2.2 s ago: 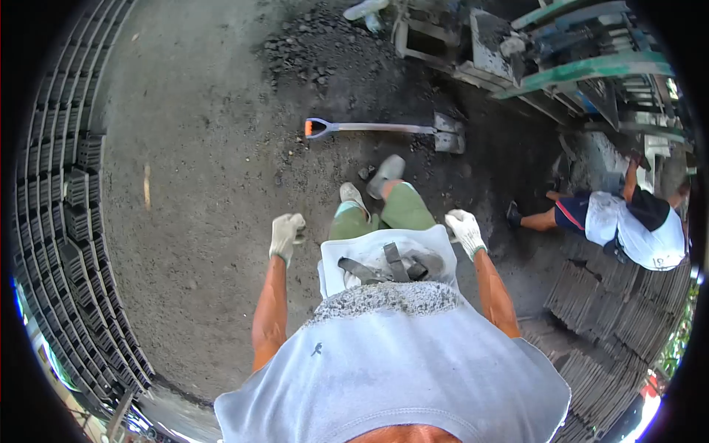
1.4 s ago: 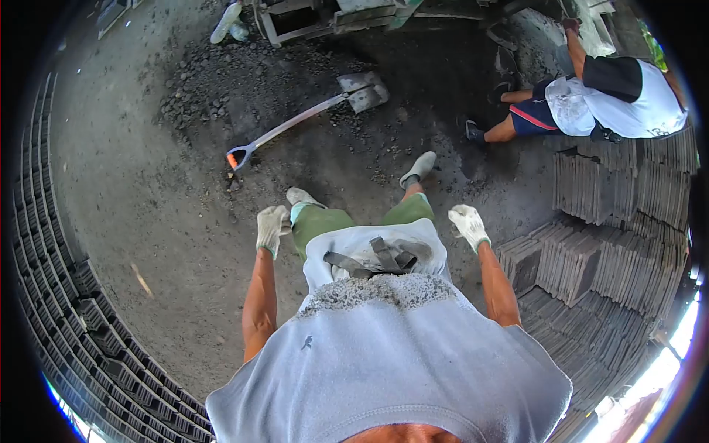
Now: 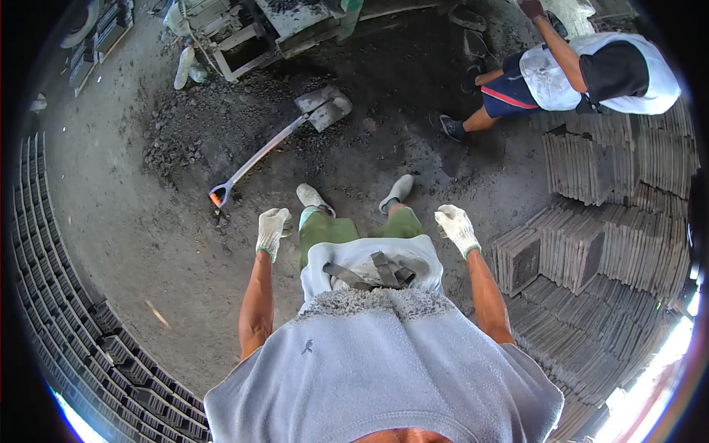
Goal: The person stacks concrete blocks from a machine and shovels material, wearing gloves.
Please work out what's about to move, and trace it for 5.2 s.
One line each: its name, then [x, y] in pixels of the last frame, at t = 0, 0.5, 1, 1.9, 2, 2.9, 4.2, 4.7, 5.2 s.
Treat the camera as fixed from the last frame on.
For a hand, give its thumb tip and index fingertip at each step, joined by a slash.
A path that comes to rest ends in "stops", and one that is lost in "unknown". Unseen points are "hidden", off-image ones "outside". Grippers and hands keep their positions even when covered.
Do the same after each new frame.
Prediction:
left hand: [284, 210]/[287, 214] [337, 215]/[339, 221] [302, 182]/[305, 187] [355, 184]/[356, 190] [349, 187]/[350, 192] [338, 172]/[338, 174] [384, 114]/[383, 117] outside outside
right hand: [436, 215]/[438, 212] [477, 226]/[476, 227] [454, 219]/[454, 218] [480, 182]/[479, 181] [483, 164]/[482, 165] [476, 147]/[475, 147] [495, 115]/[492, 118] [480, 69]/[482, 74] outside

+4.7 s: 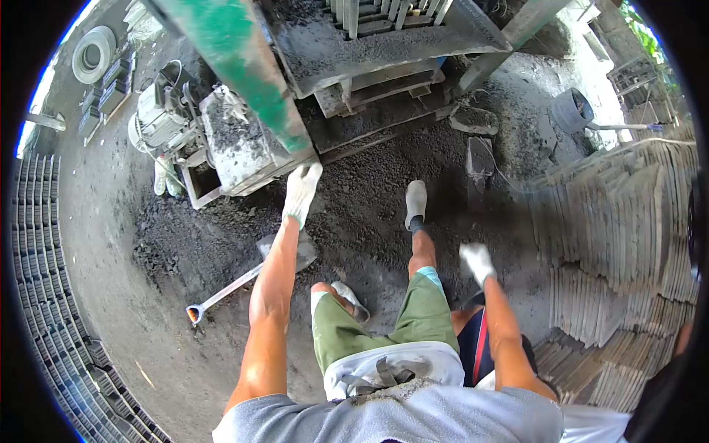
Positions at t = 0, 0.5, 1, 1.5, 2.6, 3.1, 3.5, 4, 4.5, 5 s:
board with three hollow concrete blocks: hidden [384, 70] [390, 78] [384, 196] outside [125, 430] [92, 405] [73, 382] [68, 376] [70, 373]
left hand: [317, 166]/[317, 168] [317, 67]/[317, 72] [329, 90]/[324, 96] [320, 233]/[322, 233] outside outside [104, 430]/[106, 429] [82, 406]/[83, 405] [78, 397]/[79, 396] [79, 391]/[78, 390]
right hand: [462, 249]/[463, 257] [433, 57]/[438, 56] [443, 70]/[441, 61] [447, 150]/[443, 151] [155, 398]/[157, 398] [105, 388]/[106, 386] [76, 371]/[77, 371] [63, 356]/[64, 356] stops

